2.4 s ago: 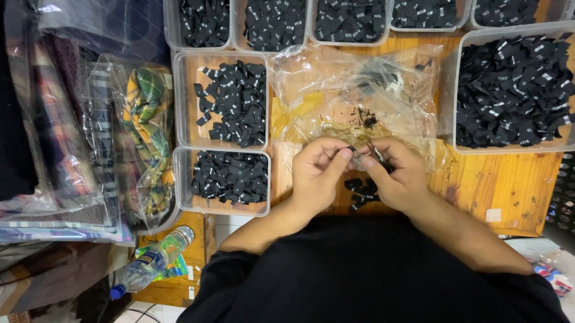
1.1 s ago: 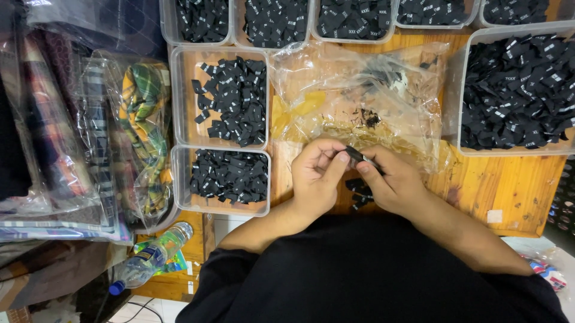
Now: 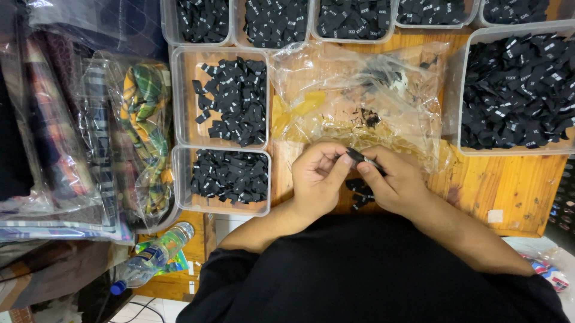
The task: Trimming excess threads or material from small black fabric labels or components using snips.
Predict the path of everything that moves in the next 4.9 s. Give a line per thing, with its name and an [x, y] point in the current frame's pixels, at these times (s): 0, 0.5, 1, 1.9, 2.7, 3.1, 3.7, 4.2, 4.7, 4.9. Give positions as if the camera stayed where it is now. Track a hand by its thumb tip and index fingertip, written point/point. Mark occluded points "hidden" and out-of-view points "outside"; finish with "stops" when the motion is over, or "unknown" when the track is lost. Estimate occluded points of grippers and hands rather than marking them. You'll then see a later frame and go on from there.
small black thread snips: [367, 162] [368, 162] [377, 149] [389, 159] [394, 162] [393, 162] [387, 161] [373, 153] stops
small black fabric label: hidden hidden hidden hidden hidden hidden [358, 182] [358, 145] stops
left hand: [348, 153]/[348, 151] [348, 154]/[349, 151] [334, 149]/[349, 139] [249, 150]/[245, 138] [353, 184]/[353, 180] [349, 193]/[352, 187] [355, 184]/[356, 175] [358, 149]/[358, 142] stops
right hand: [358, 159]/[354, 165] [361, 157]/[356, 165] [383, 153]/[365, 156] [394, 168]/[375, 159] [397, 169]/[377, 161] [399, 169]/[378, 161] [393, 168]/[372, 162] [381, 161]/[364, 159] [371, 157]/[359, 157] [370, 156]/[360, 157]

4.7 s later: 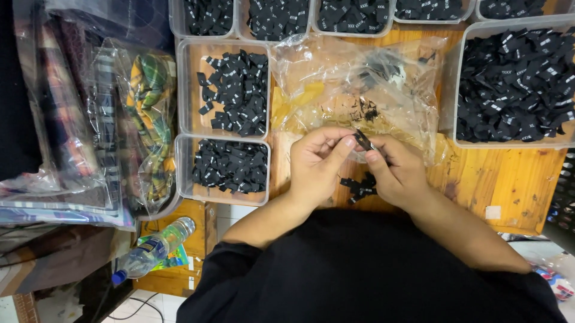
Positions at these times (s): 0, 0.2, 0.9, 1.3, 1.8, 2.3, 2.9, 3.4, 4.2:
small black thread snips: [367, 144] [366, 144] [366, 145] [366, 145] [367, 145] [369, 147] [389, 151] [378, 154] [389, 148]
small black fabric label: [356, 135] [356, 136] [357, 137] [357, 137] [357, 137] [359, 138] [360, 150] [356, 146] [362, 145]
left hand: [352, 138]/[354, 131] [353, 139]/[355, 133] [355, 140]/[356, 135] [352, 139]/[354, 134] [356, 140]/[357, 137] [354, 139]/[356, 135] [365, 153]/[365, 130] [352, 149]/[349, 119] [358, 146]/[362, 132]
right hand: [367, 145]/[356, 146] [366, 144]/[356, 146] [367, 143]/[358, 148] [367, 143]/[360, 150] [366, 144]/[359, 151] [369, 142]/[361, 152] [373, 146]/[371, 133] [364, 151]/[363, 150] [372, 141]/[369, 136]

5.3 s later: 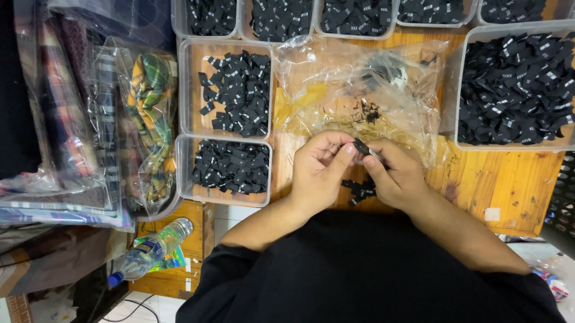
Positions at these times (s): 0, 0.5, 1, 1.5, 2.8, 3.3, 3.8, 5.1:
small black fabric label: hidden hidden hidden hidden hidden hidden [353, 184] [352, 147]
left hand: [353, 145]/[357, 140] [353, 145]/[355, 141] [351, 144]/[354, 140] [341, 143]/[352, 132] [297, 178]/[303, 171] [345, 188]/[346, 186] [348, 183]/[354, 179] [350, 146]/[350, 140]
right hand: [364, 151]/[358, 155] [366, 151]/[360, 158] [366, 148]/[360, 157] [377, 147]/[362, 153] [383, 151]/[367, 153] [382, 156]/[368, 157] [383, 157]/[366, 158] [363, 152]/[352, 157]

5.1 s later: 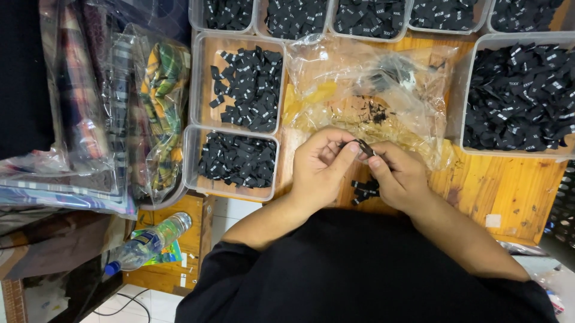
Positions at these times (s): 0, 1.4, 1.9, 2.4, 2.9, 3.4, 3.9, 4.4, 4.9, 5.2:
small black thread snips: [368, 151] [371, 152] [372, 152] [371, 153] [371, 152] [372, 153] [371, 148] [379, 148] [391, 157] [381, 158]
small black fabric label: [359, 144] [362, 144] [362, 144] [363, 145] [362, 145] [363, 146] [359, 142] [355, 146] [361, 156] [360, 149]
left hand: [358, 143]/[358, 137] [358, 143]/[358, 138] [360, 143]/[361, 139] [362, 147]/[361, 141] [360, 146]/[359, 141] [360, 147]/[360, 144] [359, 144]/[359, 138] [362, 146]/[363, 134] [368, 160]/[368, 141] [359, 153]/[361, 135]
right hand: [370, 150]/[359, 154] [369, 147]/[360, 153] [371, 146]/[361, 155] [370, 148]/[362, 154] [369, 150]/[361, 156] [368, 150]/[362, 157] [373, 146]/[362, 153] [380, 150]/[368, 151] [373, 152]/[371, 149] [368, 156]/[366, 156]

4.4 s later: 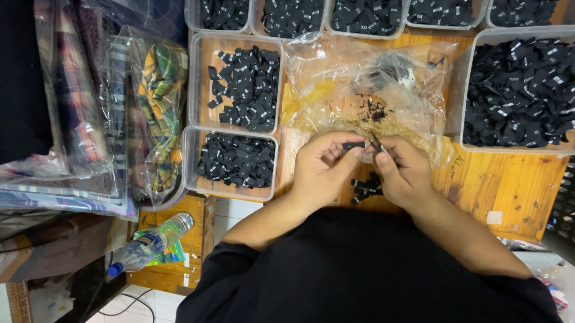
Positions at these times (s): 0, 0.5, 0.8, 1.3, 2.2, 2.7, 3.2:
small black thread snips: [377, 146] [390, 155] [380, 156] [389, 155] [391, 154] [371, 155] [372, 156]
small black fabric label: [353, 145] [360, 155] [359, 148] [366, 154] [367, 151] [359, 149] [359, 150]
left hand: [360, 145]/[361, 133] [367, 159]/[366, 140] [358, 152]/[359, 134] [365, 160]/[362, 134] [365, 153]/[365, 145] [355, 148]/[357, 141] [353, 149]/[356, 144]
right hand: [378, 148]/[366, 149] [372, 150]/[369, 147] [366, 155]/[365, 154] [371, 152]/[371, 150] [372, 152]/[372, 149] [367, 155]/[360, 155] [364, 156]/[359, 158]

